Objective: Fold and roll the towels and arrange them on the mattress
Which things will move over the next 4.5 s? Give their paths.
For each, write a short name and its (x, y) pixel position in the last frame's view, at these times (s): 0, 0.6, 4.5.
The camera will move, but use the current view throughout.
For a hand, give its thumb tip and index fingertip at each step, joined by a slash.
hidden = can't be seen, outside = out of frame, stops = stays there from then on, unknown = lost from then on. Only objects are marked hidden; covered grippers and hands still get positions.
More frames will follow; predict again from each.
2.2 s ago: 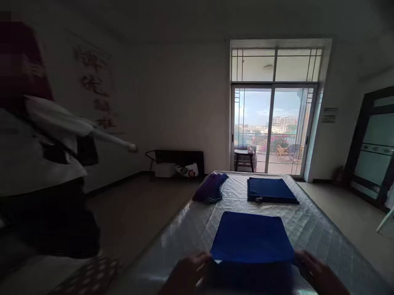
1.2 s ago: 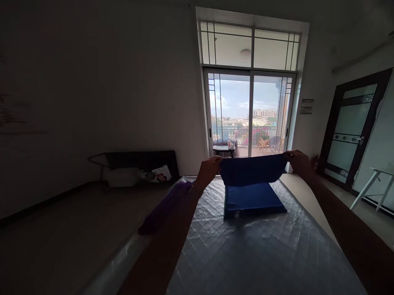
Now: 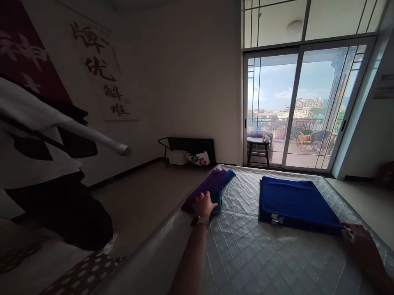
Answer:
blue towel with green trim: (218, 197) (225, 197) outside
left hand: (220, 198)/(216, 193) (223, 200)/(222, 195) outside
right hand: (342, 226)/(338, 224) (341, 226)/(339, 225) outside

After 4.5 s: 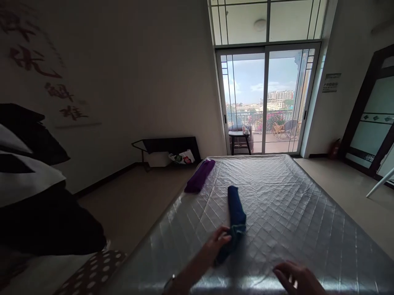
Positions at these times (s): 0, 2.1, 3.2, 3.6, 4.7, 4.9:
blue towel with green trim: (235, 218) (247, 223) (254, 229) (254, 230) (241, 231) (240, 230)
left hand: (231, 232)/(231, 232) (162, 234)/(156, 237) (208, 196)/(206, 190) (207, 195)/(206, 191) (348, 288)/(329, 242) (345, 283)/(325, 262)
right hand: (266, 272)/(265, 279) (337, 224)/(338, 227) (292, 185)/(289, 184) stops

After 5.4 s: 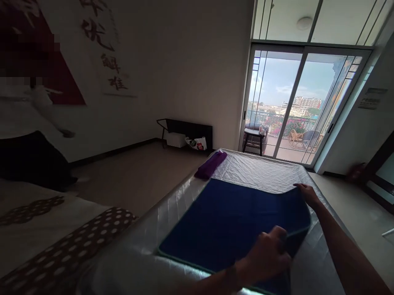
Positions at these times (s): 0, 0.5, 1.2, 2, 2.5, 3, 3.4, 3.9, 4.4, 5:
blue towel with green trim: (240, 225) (217, 225) (217, 222) (218, 237) (230, 276) (244, 222) (247, 178) (241, 225) stops
left hand: (288, 260)/(288, 242) (169, 247)/(178, 231) (165, 251)/(171, 246) (156, 269)/(172, 260) (149, 255)/(149, 249) unknown
right hand: (294, 183)/(290, 185) (210, 176)/(208, 176) (246, 282)/(238, 281) (253, 286)/(245, 280) outside (307, 159)/(301, 159) (295, 191)/(290, 188) (272, 243)/(271, 234) (260, 221)/(264, 211) (260, 196)/(264, 190)

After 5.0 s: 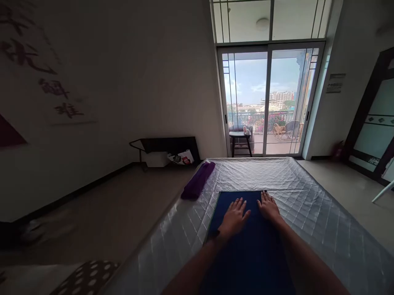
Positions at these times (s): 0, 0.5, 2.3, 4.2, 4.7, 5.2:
blue towel with green trim: (245, 239) (245, 239) outside (273, 175) stops
purple towel: (198, 180) (198, 180) (198, 180) (198, 179) (229, 294) outside
left hand: (249, 210)/(246, 201) (218, 199)/(214, 193) (207, 227)/(205, 217) (202, 193)/(202, 192) outside outside

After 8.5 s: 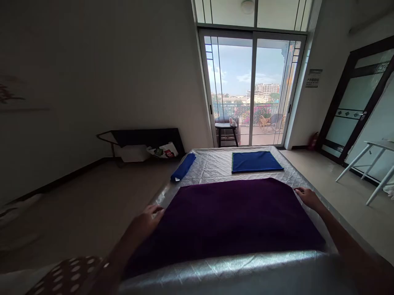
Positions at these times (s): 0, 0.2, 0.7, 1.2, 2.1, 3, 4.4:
left hand: (161, 210)/(163, 211) (185, 189)/(187, 189) (188, 192)/(187, 186) (193, 192)/(192, 186) (194, 192)/(192, 185) (192, 192)/(190, 185) (189, 190)/(189, 184)
right hand: (296, 189)/(292, 191) (284, 181)/(284, 182) (283, 177)/(281, 173) (275, 182)/(273, 178) (280, 174)/(280, 176) (242, 187)/(244, 180) (268, 193)/(270, 185)

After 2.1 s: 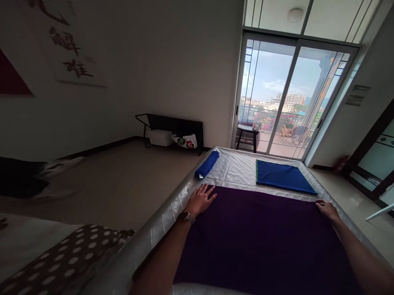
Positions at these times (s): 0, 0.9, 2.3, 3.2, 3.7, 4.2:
purple towel: (262, 238) (256, 240) (256, 240) (256, 240) (255, 232) (253, 234)
left hand: (215, 194)/(213, 186) (214, 195)/(212, 185) (212, 192)/(211, 184) (212, 245)/(213, 230) outside (337, 285)/outside
right hand: (313, 199)/(311, 201) (267, 203)/(268, 194) (301, 221)/(302, 211) (320, 226)/(323, 221) (315, 203)/(317, 206) (315, 199)/(312, 196)

